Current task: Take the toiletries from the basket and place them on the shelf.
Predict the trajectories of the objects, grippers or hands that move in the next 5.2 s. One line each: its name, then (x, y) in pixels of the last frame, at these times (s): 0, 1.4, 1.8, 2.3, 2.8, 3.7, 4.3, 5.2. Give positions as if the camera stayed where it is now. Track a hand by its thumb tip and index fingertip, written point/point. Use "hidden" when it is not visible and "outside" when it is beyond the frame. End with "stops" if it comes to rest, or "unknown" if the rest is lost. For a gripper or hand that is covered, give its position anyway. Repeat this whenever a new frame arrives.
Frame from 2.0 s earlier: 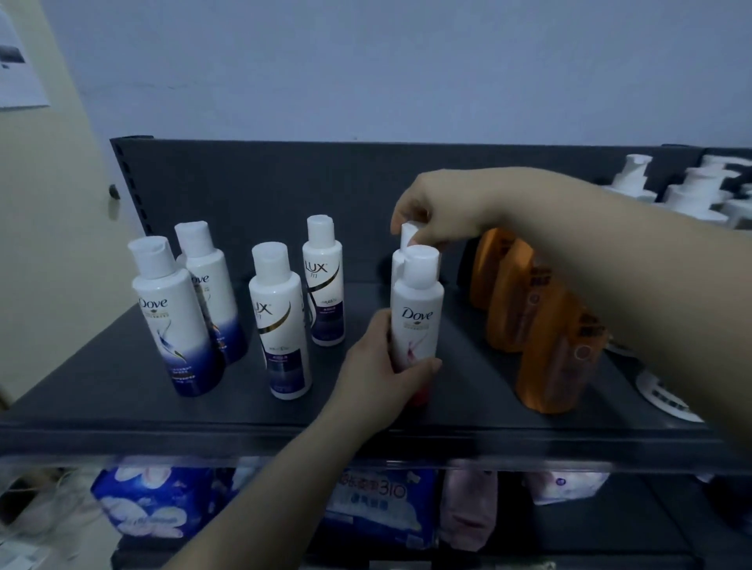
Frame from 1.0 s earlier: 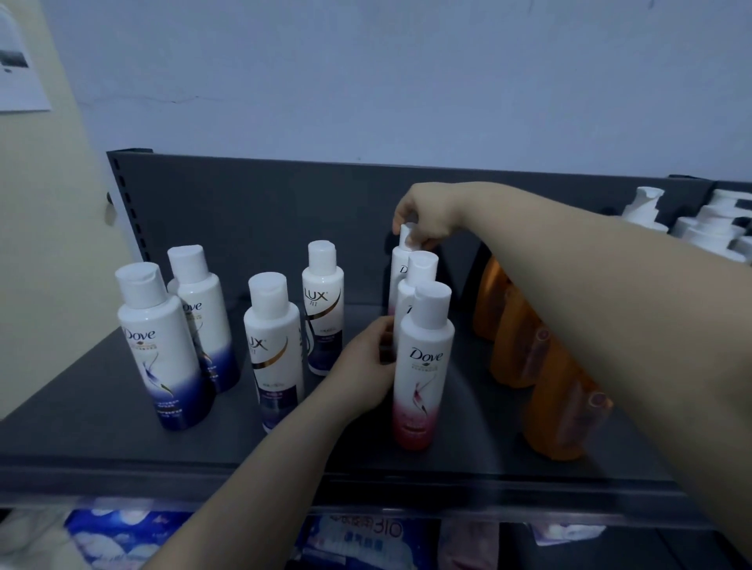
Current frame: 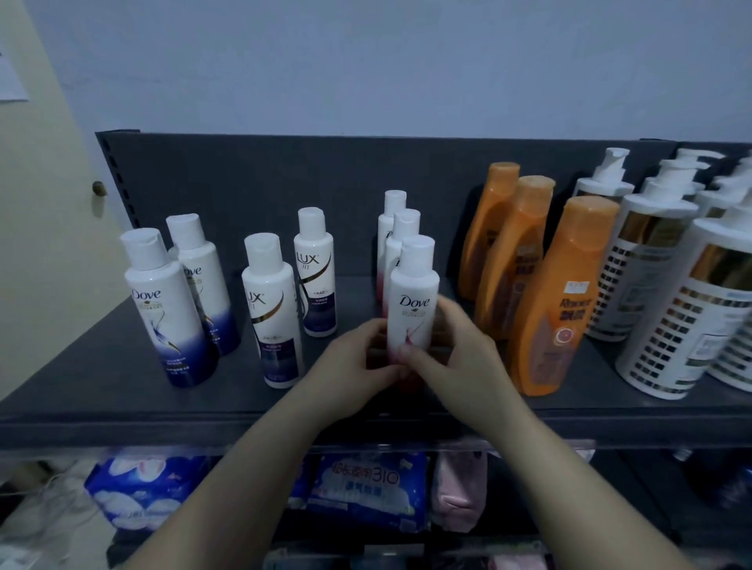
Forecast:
white and purple Lux bottle: (273, 313) (284, 311) (292, 311) (308, 310) stops
white and purple Lux bottle: (315, 273) (311, 253) (308, 242) (302, 261) stops
white and blue Dove bottle: (206, 284) (206, 284) (206, 284) (206, 284) (206, 284) (191, 241) (174, 251) (204, 256)
left hand: (409, 371)/(408, 326) (290, 359)/(283, 319) (299, 361)/(291, 315) (318, 360)/(307, 315) (175, 328)/(124, 277) (172, 367)/(172, 320) (113, 265)/(128, 255) (211, 310)/(205, 299)
right hand: (400, 348)/(411, 294) (293, 296)/(314, 272) (309, 279)/(331, 261) (303, 327)/(311, 289) (184, 310)/(209, 245) (178, 290)/(204, 258) (175, 307)/(211, 275) (145, 368)/(177, 321)

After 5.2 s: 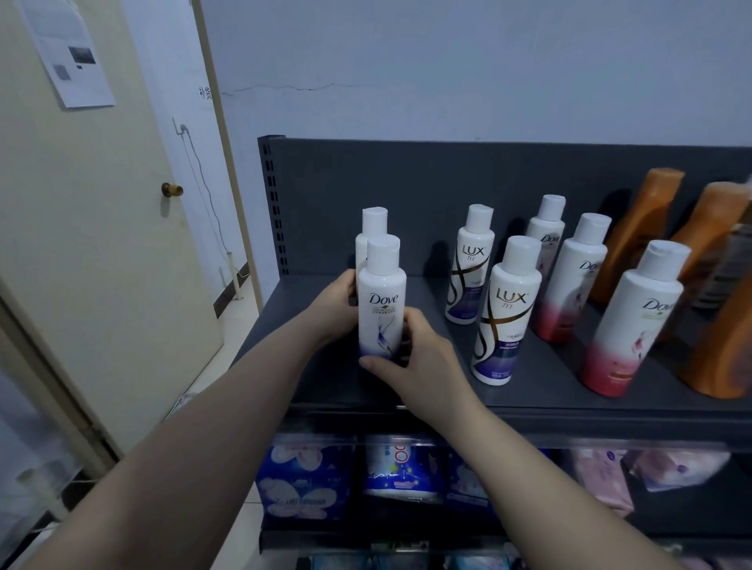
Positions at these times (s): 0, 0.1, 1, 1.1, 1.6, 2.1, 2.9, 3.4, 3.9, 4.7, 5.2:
left hand: (373, 308)/(358, 298) (373, 311)/(356, 295) (404, 351)/(353, 289) (408, 343)/(342, 277) (519, 344)/(478, 291) (513, 353)/(490, 316) (521, 340)/(471, 280) (617, 419)/(573, 364) (620, 450)/(584, 387) outside/(738, 481) outside
right hand: (362, 361)/(380, 317) (362, 363)/(383, 307) (480, 336)/(524, 286) (521, 290)/(571, 238) (470, 223)/(463, 208) (476, 228)/(477, 228) (715, 242)/(748, 182) (614, 357)/(615, 318) (615, 360)/(616, 325) outside outside

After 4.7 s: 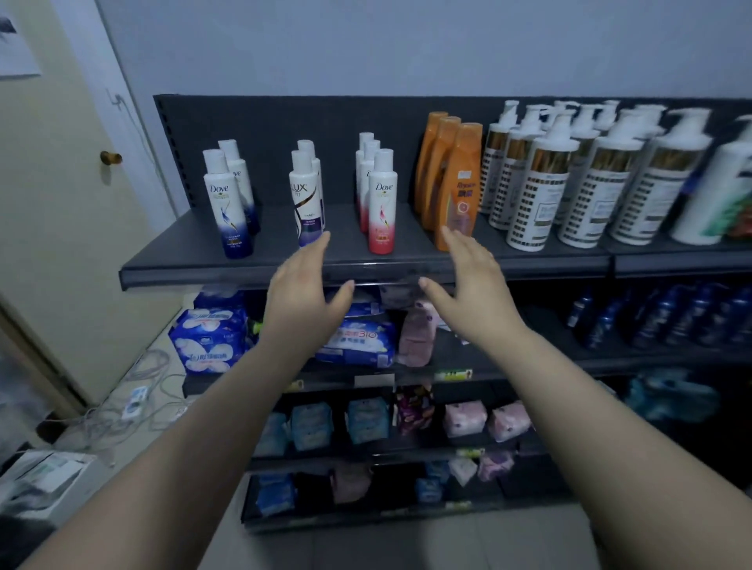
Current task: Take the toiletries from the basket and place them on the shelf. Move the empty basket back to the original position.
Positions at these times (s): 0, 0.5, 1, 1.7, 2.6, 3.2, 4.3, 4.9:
left hand: (349, 278)/(325, 228) (482, 287)/(455, 219) outside outside outside outside/(744, 511) outside outside
right hand: (422, 276)/(445, 224) (555, 293)/(586, 229) outside outside outside outside outside outside

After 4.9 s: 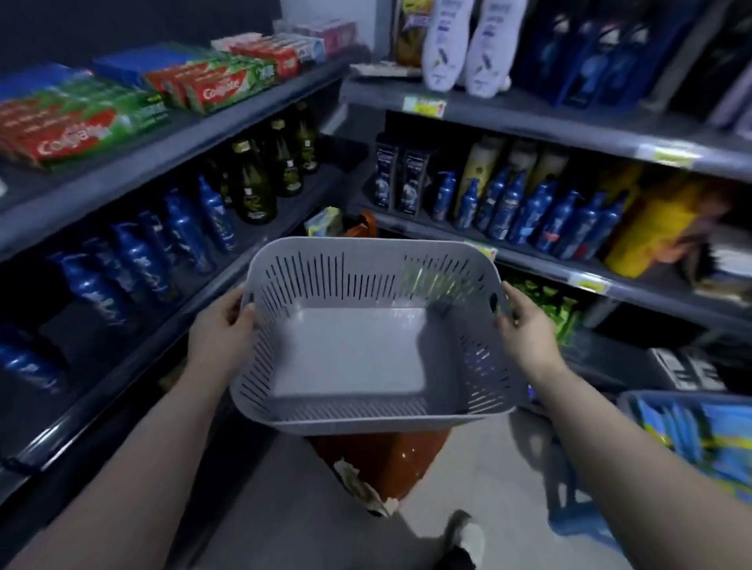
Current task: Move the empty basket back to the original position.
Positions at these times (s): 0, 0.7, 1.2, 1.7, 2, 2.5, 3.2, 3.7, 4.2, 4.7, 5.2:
gray slotted plastic basket: (376, 338) (574, 486) outside outside hidden hidden hidden hidden hidden hidden hidden
left hand: (249, 302)/(261, 285) (493, 392)/(491, 356) outside outside unknown
right hand: (504, 314)/(498, 281) outside unknown

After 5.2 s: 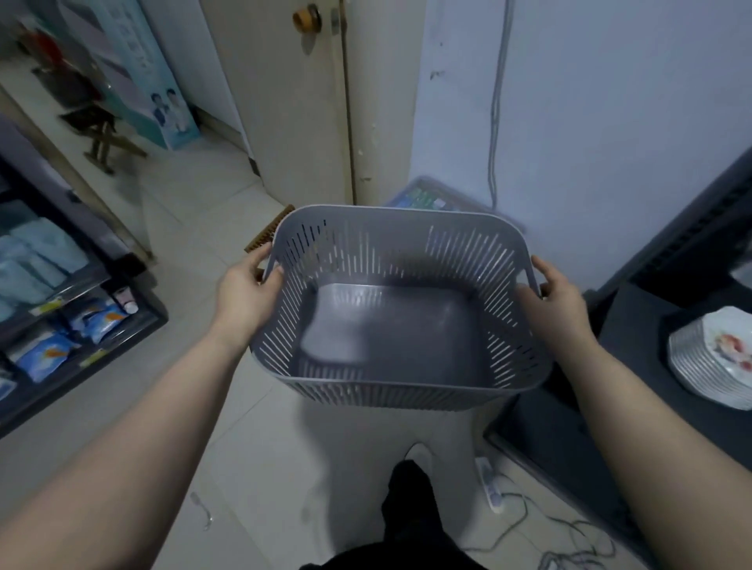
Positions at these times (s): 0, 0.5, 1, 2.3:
gray slotted plastic basket: (399, 310) (442, 221) (445, 178) (469, 166)
left hand: (283, 264)/(271, 241) (354, 181)/(347, 161) (380, 136)/(380, 127) (428, 129)/(433, 124)
right hand: (520, 282)/(530, 253) (542, 201)/(551, 185) (535, 173)/(548, 161) (533, 182)/(550, 176)

